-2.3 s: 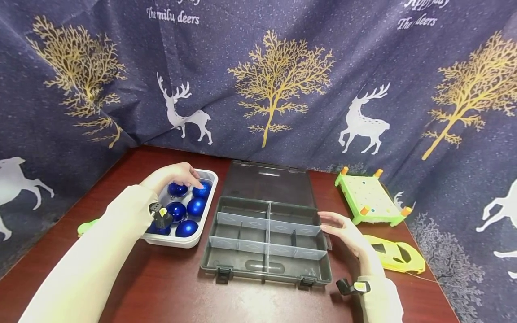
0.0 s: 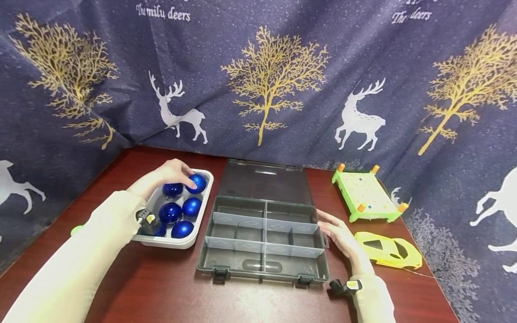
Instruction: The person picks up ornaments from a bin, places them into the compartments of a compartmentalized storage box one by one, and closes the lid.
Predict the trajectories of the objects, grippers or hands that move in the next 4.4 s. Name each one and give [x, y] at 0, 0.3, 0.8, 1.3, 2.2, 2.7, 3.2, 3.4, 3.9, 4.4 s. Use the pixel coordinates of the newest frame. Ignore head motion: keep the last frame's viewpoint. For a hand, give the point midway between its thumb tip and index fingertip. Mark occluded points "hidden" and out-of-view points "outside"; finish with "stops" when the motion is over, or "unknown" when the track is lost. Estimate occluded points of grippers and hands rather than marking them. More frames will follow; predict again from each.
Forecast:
glittery blue ball ornament: [196, 183] [195, 174] [224, 164] [264, 169] [296, 203] [292, 209] [292, 212] stops
left hand: [192, 181] [191, 173] [220, 162] [262, 168] [295, 202] [293, 208] [293, 211] stops

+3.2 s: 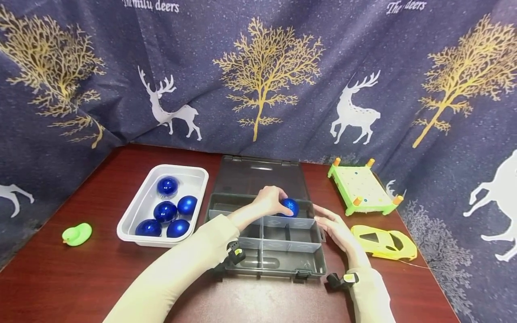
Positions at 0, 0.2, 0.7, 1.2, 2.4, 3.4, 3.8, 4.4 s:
left hand: [289, 207] [289, 208] [287, 210] [287, 209] [254, 174] [176, 170] [171, 176] [169, 180]

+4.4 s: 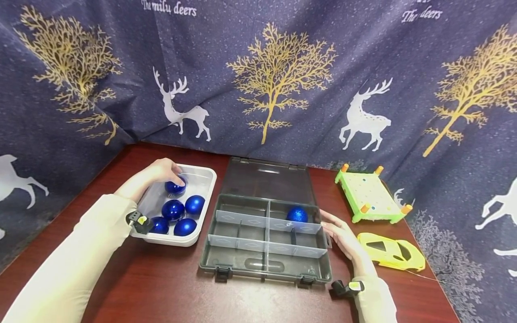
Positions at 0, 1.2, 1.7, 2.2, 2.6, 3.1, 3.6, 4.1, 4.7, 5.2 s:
shiny dark blue ball ornament: [175, 185] [179, 186] [179, 188] [180, 184] [182, 177] [194, 164] [212, 162] [235, 169] [249, 186] [254, 196]
left hand: [179, 179] [180, 184] [181, 185] [182, 182] [183, 175] [194, 160] [213, 157] [234, 167] [250, 184] [256, 195]

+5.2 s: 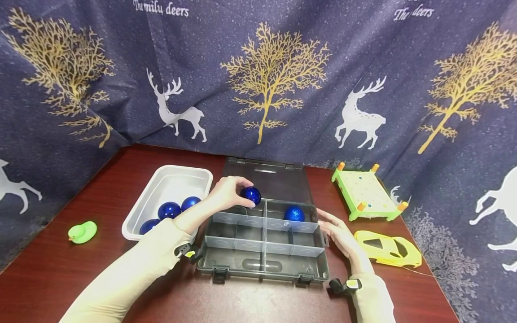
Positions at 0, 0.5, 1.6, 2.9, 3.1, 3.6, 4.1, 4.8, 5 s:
shiny dark blue ball ornament: [250, 196] [251, 203] [252, 208] stops
left hand: [252, 195] [254, 203] [255, 206] [252, 206] [250, 201] [230, 180] [205, 183] [195, 195] [195, 197]

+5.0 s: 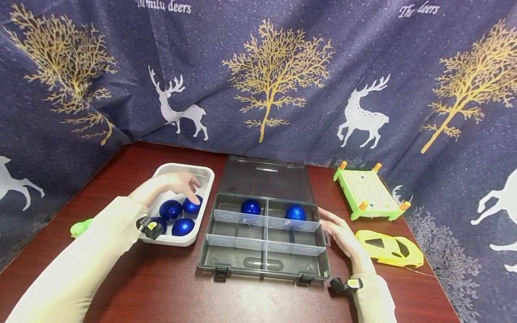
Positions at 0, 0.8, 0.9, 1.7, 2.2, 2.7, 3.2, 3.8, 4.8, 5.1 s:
matte blue ball ornament: [192, 205] [193, 203] [192, 203] [193, 200] [191, 187] [207, 172] [241, 176] [284, 193] [309, 223] [307, 228]
left hand: [197, 196] [194, 203] [194, 203] [197, 200] [192, 186] [208, 169] [242, 174] [287, 193] [313, 225] [312, 228]

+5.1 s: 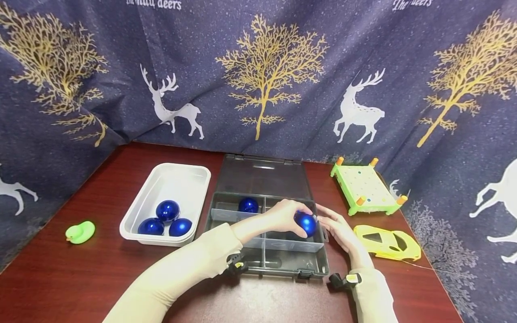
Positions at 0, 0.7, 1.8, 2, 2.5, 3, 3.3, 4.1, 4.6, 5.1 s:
left hand: [309, 226] [309, 230] [310, 233] [311, 233] [310, 233] [304, 225] [280, 207] [199, 187] [180, 195] [170, 207]

